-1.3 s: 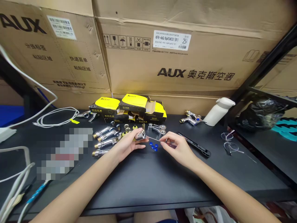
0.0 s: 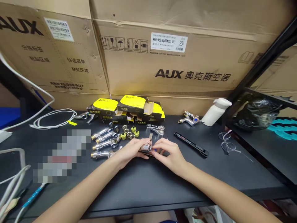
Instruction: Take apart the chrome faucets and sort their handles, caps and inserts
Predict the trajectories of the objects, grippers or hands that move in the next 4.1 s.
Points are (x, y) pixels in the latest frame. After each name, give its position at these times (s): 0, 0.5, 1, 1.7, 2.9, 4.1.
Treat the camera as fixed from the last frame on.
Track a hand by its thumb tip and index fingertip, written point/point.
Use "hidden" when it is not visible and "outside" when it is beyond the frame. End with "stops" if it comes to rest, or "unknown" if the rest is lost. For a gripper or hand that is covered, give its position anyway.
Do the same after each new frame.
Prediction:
chrome lever handle: (147, 147) (145, 141) (145, 140) (161, 131) (162, 134) (164, 131)
yellow valve insert: hidden hidden hidden (150, 140) (138, 141) (138, 137)
small silver screw: (152, 147) (169, 130) (166, 141) hidden hidden hidden
left hand: (150, 138)/(153, 148) (146, 133)/(150, 144) (146, 132)/(150, 145) (149, 138)/(152, 132) (137, 142)/(138, 141) (139, 137)/(137, 139)
right hand: (154, 153)/(150, 151) (169, 133)/(169, 132) (171, 142)/(169, 144) (163, 136)/(162, 131) (161, 138)/(161, 131) (164, 135)/(163, 127)

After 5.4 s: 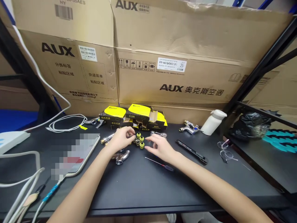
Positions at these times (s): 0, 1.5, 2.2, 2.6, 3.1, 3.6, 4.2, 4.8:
chrome faucet body: (188, 129) (189, 129) (178, 132) (172, 133) (182, 122) (151, 131) (135, 129) (148, 143)
chrome lever handle: hidden hidden hidden hidden hidden hidden (138, 120) (155, 137)
black utility knife: (192, 152) (192, 152) (192, 152) (192, 152) (192, 152) (192, 152) (192, 152) (189, 141)
round blue cap: hidden hidden hidden hidden hidden hidden (139, 123) (154, 142)
left hand: (135, 137)/(135, 135) (146, 127)/(146, 127) (142, 134)/(145, 133) (141, 133)/(144, 133) (152, 137)/(154, 134) (154, 138)/(156, 136) (135, 122)/(137, 126) (152, 136)/(153, 142)
right hand: (146, 148)/(145, 141) (189, 124)/(187, 122) (186, 129)/(186, 128) (174, 133)/(176, 125) (183, 125)/(182, 121) (159, 156)/(150, 148) (177, 165)/(174, 169) (181, 140)/(183, 139)

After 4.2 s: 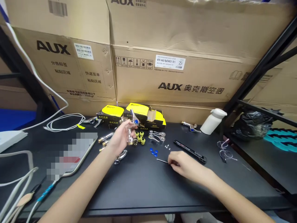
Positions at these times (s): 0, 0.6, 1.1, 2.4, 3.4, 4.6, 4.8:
screwdriver with red and blue handle: (167, 162) (167, 162) (167, 162) (167, 162) (167, 162) (173, 155) (173, 156)
chrome faucet body: (129, 129) (143, 144) (151, 145) (149, 142) (140, 137) (146, 142) (146, 144)
chrome lever handle: (135, 119) (152, 137) (160, 143) (159, 141) (148, 132) (157, 139) (156, 143)
black utility knife: (190, 152) (186, 142) (179, 160) (179, 159) (187, 145) (184, 142) (184, 142)
round blue cap: (136, 122) (152, 141) (163, 152) (163, 152) (165, 166) hidden hidden
left hand: (132, 121)/(134, 125) (149, 136)/(150, 141) (157, 147)/(158, 143) (155, 143)/(156, 142) (147, 134)/(146, 134) (153, 143)/(152, 140) (152, 147)/(152, 143)
right hand: (175, 165)/(172, 169) (180, 139)/(181, 138) (173, 164)/(168, 148) (173, 156)/(165, 147) (176, 145)/(176, 144) (173, 166)/(175, 161) (179, 165)/(180, 166)

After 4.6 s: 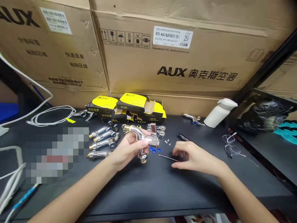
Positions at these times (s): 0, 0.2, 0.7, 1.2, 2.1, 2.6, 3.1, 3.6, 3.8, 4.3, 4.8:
screwdriver with red and blue handle: (174, 160) (175, 160) (180, 146) (180, 154) (176, 156) (175, 156) (173, 154) (170, 152) (172, 156) (174, 154) (176, 154)
chrome lever handle: (154, 136) (153, 141) (155, 140) (156, 142) (161, 144) (164, 148) (161, 142) (158, 142) (162, 145) stops
left hand: (149, 142)/(148, 137) (147, 147)/(148, 141) (147, 140)/(151, 140) (149, 144)/(151, 142) (153, 144)/(153, 142) (155, 152)/(153, 149) (154, 145)/(152, 142) (154, 141)/(153, 145) (156, 148)/(154, 141) (155, 143)/(153, 143) (157, 144)/(154, 144)
right hand: (173, 165)/(176, 159) (179, 163)/(180, 164) (186, 152)/(180, 150) (183, 159)/(177, 156) (175, 159)/(168, 157) (173, 156)/(167, 166) (172, 157)/(166, 160) (174, 156)/(167, 152) (171, 156)/(168, 168) (179, 157)/(173, 157) (180, 156)/(176, 159)

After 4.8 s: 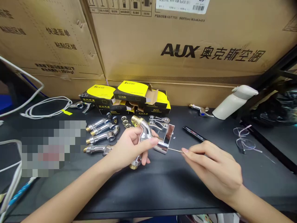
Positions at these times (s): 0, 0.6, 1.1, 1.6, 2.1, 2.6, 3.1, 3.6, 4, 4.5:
screwdriver with red and blue handle: (184, 152) (185, 152) (182, 152) (185, 153) (186, 155) (187, 150) (180, 149) (170, 157) stops
chrome faucet body: (144, 135) (145, 135) (144, 133) (144, 132) (144, 134) (139, 137) (141, 135) (137, 132) (147, 139) (145, 139)
chrome lever handle: (165, 140) (165, 140) (163, 136) (164, 138) (163, 136) (149, 124) (153, 125) (148, 122) (162, 140) (159, 137)
small silver screw: hidden hidden hidden hidden hidden (165, 138) (160, 140) (162, 147) (163, 152) (175, 136)
left hand: (160, 141)/(157, 140) (159, 139)/(157, 141) (157, 135)/(157, 136) (158, 138)/(157, 135) (157, 136)/(157, 137) (144, 122)/(150, 133) (160, 141)/(157, 131) (155, 136)/(151, 129) (166, 154)/(158, 141) (166, 149)/(159, 139)
right hand: (187, 154)/(183, 157) (188, 153)/(184, 155) (189, 157)/(181, 154) (189, 158)/(184, 158) (190, 159)/(186, 160) (188, 154)/(184, 153) (179, 153)/(175, 153) (172, 157)/(169, 160) (167, 159)/(163, 151) (178, 140)/(177, 138)

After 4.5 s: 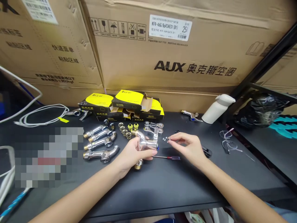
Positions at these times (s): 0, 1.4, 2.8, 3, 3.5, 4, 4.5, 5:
chrome faucet body: (142, 143) (140, 141) (132, 136) (121, 130) (123, 130) (136, 138) (144, 148) (153, 144)
chrome lever handle: (154, 140) (144, 136) (165, 131) (163, 124) (143, 135) (145, 132) stops
left hand: (160, 151)/(154, 143) (151, 139)/(152, 138) (140, 134)/(142, 135) (130, 123)/(132, 125) (130, 122)/(132, 123) (142, 133)/(147, 133) (145, 138)/(148, 135) (147, 141)/(151, 139)
right hand: (170, 143)/(170, 142) (171, 139)/(170, 138) (170, 136)/(174, 128) (170, 133)/(172, 124) (155, 143)/(151, 141) (156, 141)/(152, 141) (149, 165)/(146, 159) (159, 147)/(155, 148)

